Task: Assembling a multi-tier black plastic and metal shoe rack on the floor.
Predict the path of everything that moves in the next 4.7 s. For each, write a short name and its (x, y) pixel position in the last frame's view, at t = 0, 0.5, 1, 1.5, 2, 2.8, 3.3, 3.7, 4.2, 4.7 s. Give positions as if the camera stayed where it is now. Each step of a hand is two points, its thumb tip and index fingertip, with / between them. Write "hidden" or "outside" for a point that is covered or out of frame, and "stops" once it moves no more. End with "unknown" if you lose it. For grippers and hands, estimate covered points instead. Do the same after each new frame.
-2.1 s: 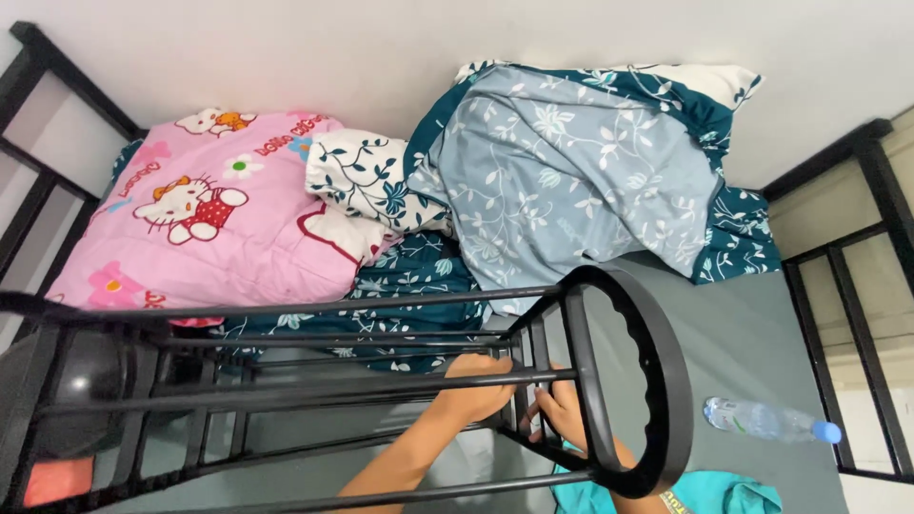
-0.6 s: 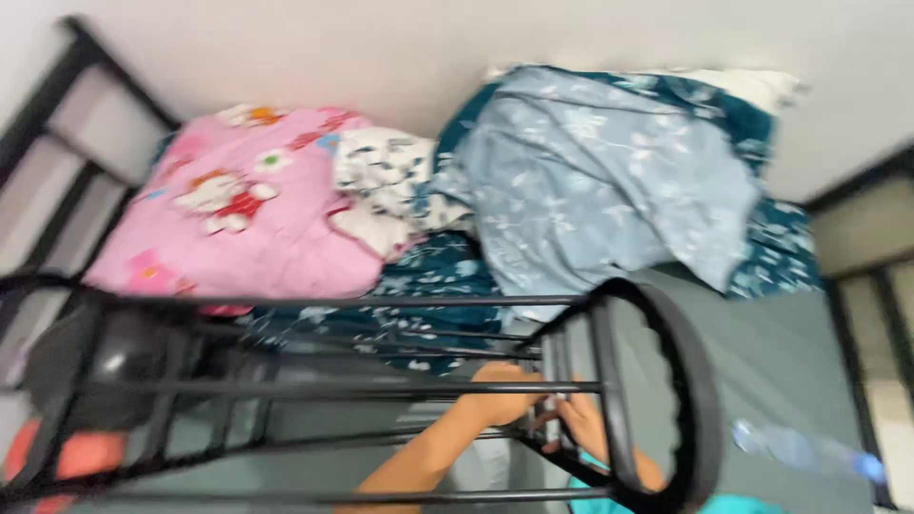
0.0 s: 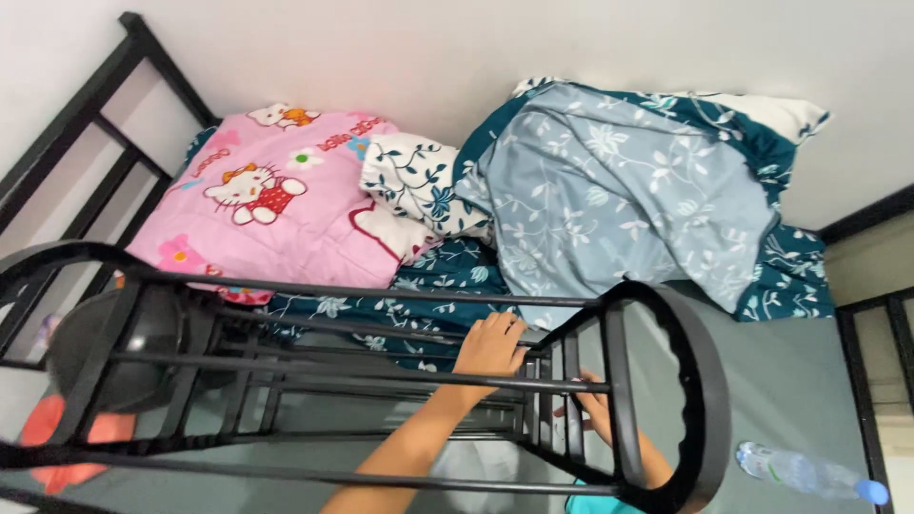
black multi-tier shoe rack: (364, 383) (374, 395) (375, 397) (373, 397) (371, 389) (360, 371) (397, 361) (409, 370) (404, 362) (391, 368)
left hand: (524, 352)/(521, 335) (542, 355)/(532, 351) (547, 343)/(539, 337) (543, 341)/(561, 322) (533, 348)/(535, 329) (476, 429)/(484, 405) (381, 413)/(373, 385) (237, 380)/(224, 354) (234, 375)/(222, 388) (227, 366)/(213, 373)
right hand: (575, 386)/(571, 378) (555, 361)/(581, 327) (555, 358)/(563, 322) (550, 363)/(571, 319) (562, 377)/(578, 345) (580, 417)/(564, 409) (608, 428)/(596, 418) (443, 438)/(439, 427) (256, 368)/(252, 347) (252, 361)/(231, 348)

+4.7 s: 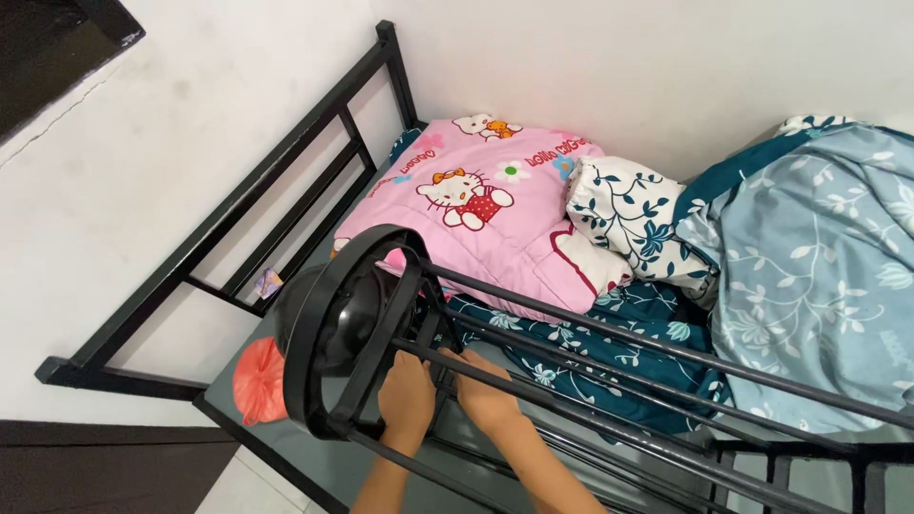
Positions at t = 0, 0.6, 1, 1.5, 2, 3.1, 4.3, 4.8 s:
black metal rod: hidden hidden (650, 396) (650, 396) (650, 396) (640, 396) (618, 382) (576, 378)
left hand: (427, 363)/(413, 366) (426, 367)/(410, 347) (428, 382)/(410, 344) (431, 382)/(421, 366) (441, 382)/(424, 365) (440, 332)/(426, 301) (457, 330)/(427, 290) (773, 451)/(786, 417)
right hand: (458, 369)/(442, 349) (466, 378)/(439, 352) (462, 383)/(464, 383) (458, 385)/(451, 371) (457, 386)/(442, 369) (489, 338)/(476, 318) (720, 463)/(726, 419) outside/(905, 497)

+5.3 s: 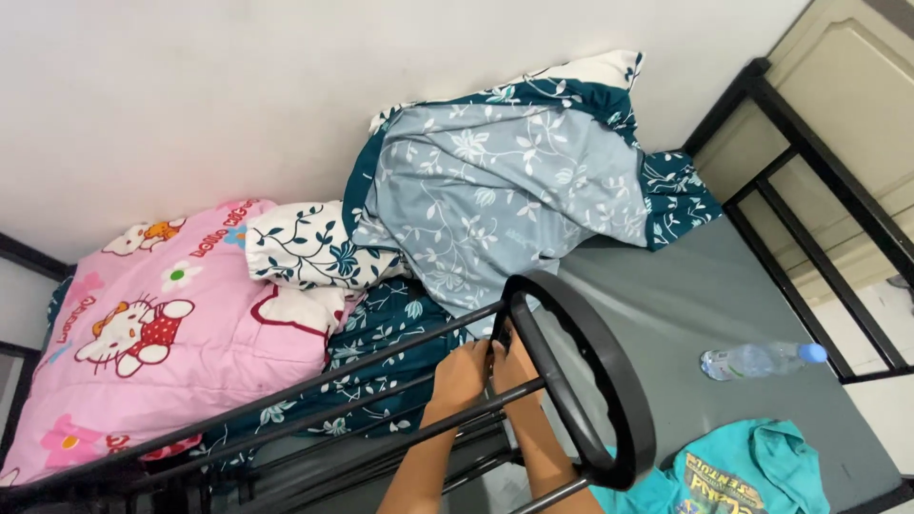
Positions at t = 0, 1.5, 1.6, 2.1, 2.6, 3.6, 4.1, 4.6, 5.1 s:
black multi-tier shoe rack: (357, 435) (353, 453) (351, 454) (353, 457) (353, 461) (321, 476) (302, 480) (285, 482) (359, 440)
black metal rod: (321, 417) (315, 423) (312, 423) (314, 427) (314, 423) (306, 437) (305, 428) stops
left hand: (489, 358)/(484, 354) (484, 356)/(483, 347) (483, 356)/(483, 347) (481, 355)/(484, 342) (484, 351)/(484, 339) (463, 374)/(461, 350) (481, 424)/(456, 379) (474, 421)/(478, 405) outside
right hand: (497, 344)/(510, 321) (499, 348)/(507, 330) (499, 352)/(511, 329) (499, 349)/(511, 323) (499, 352)/(512, 323) (498, 396)/(515, 351) outside/(562, 502) (562, 506)/(548, 501) (485, 464)/(471, 439)

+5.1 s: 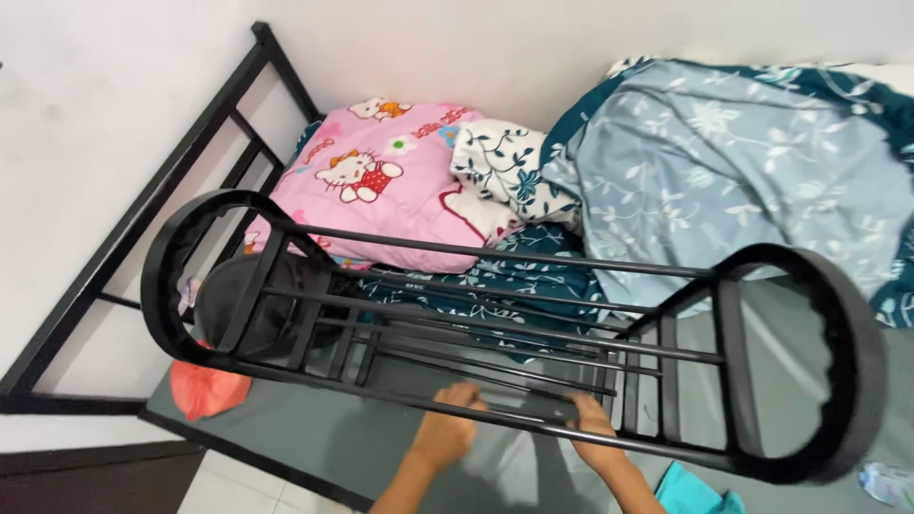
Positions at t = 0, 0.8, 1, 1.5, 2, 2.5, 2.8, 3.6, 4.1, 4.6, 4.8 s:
black multi-tier shoe rack: (478, 340) (466, 358) (464, 359) (460, 351) (467, 357) (467, 357) (469, 358) (477, 368) stops
left hand: (475, 413)/(480, 407) (382, 407)/(388, 389) (367, 380)/(362, 364) (375, 380)/(362, 357) (383, 396)/(374, 367) (493, 399)/(496, 390) (567, 415)/(569, 378) (577, 381)/(580, 378) (580, 379)/(583, 377) (587, 374)/(589, 365) (594, 375)/(591, 369)
right hand: (571, 422)/(568, 395) (536, 348)/(536, 335) (508, 343)/(502, 317) (491, 357)/(482, 331) (537, 391)/(537, 382) (569, 464)/(559, 439) (661, 474)/(655, 469) (606, 401)/(611, 385) (608, 398)/(607, 384) (624, 412)/(631, 386) (624, 405)/(628, 384)

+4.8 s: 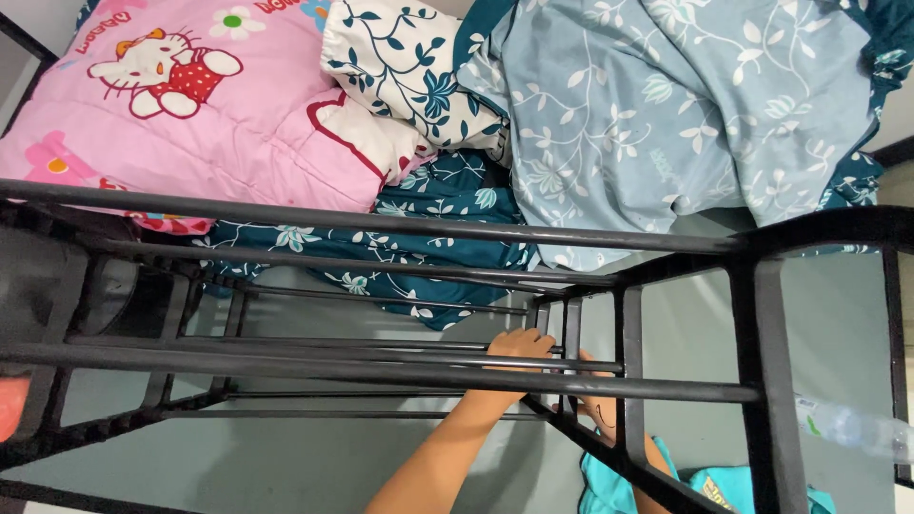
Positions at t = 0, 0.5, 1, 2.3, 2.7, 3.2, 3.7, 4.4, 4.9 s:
left hand: (549, 355)/(545, 348) (551, 356)/(548, 350) (554, 370)/(552, 356) (539, 359)/(536, 356) (501, 401)/(503, 394) (489, 371)/(486, 372) (502, 357)/(501, 356) (504, 364)/(501, 365) (490, 356)/(491, 353)
right hand: (579, 382)/(581, 351) (563, 374)/(558, 359) (574, 349)/(559, 356) (576, 340)/(552, 345) (594, 348)/(557, 355) (536, 393)/(538, 381) (536, 385)/(534, 379) (533, 373)/(532, 360) (546, 381)/(543, 375)

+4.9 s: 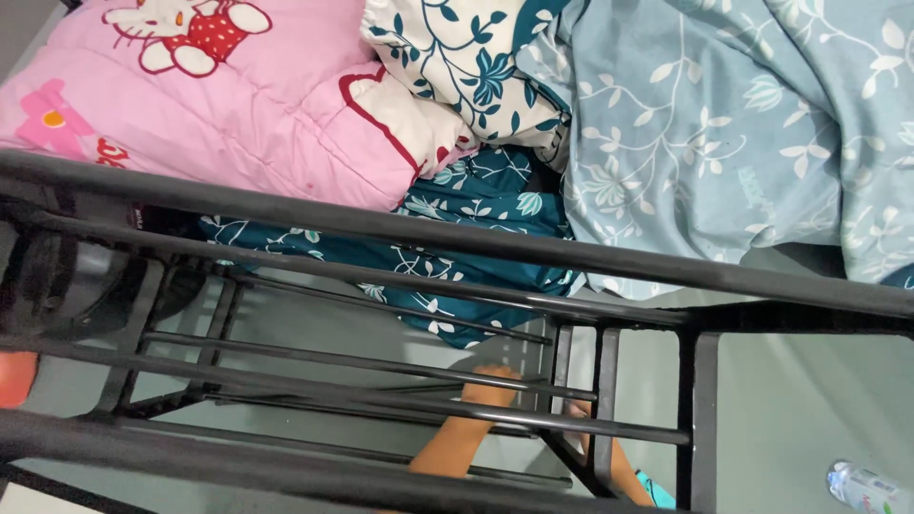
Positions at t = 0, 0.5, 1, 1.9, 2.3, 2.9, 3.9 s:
black multi-tier shoe rack: (407, 371) (397, 387) (432, 385) (468, 346) (483, 316) (446, 305) (392, 298)
left hand: (512, 385)/(513, 383) (456, 475)/(446, 463) outside outside outside outside (504, 467)/(510, 449)

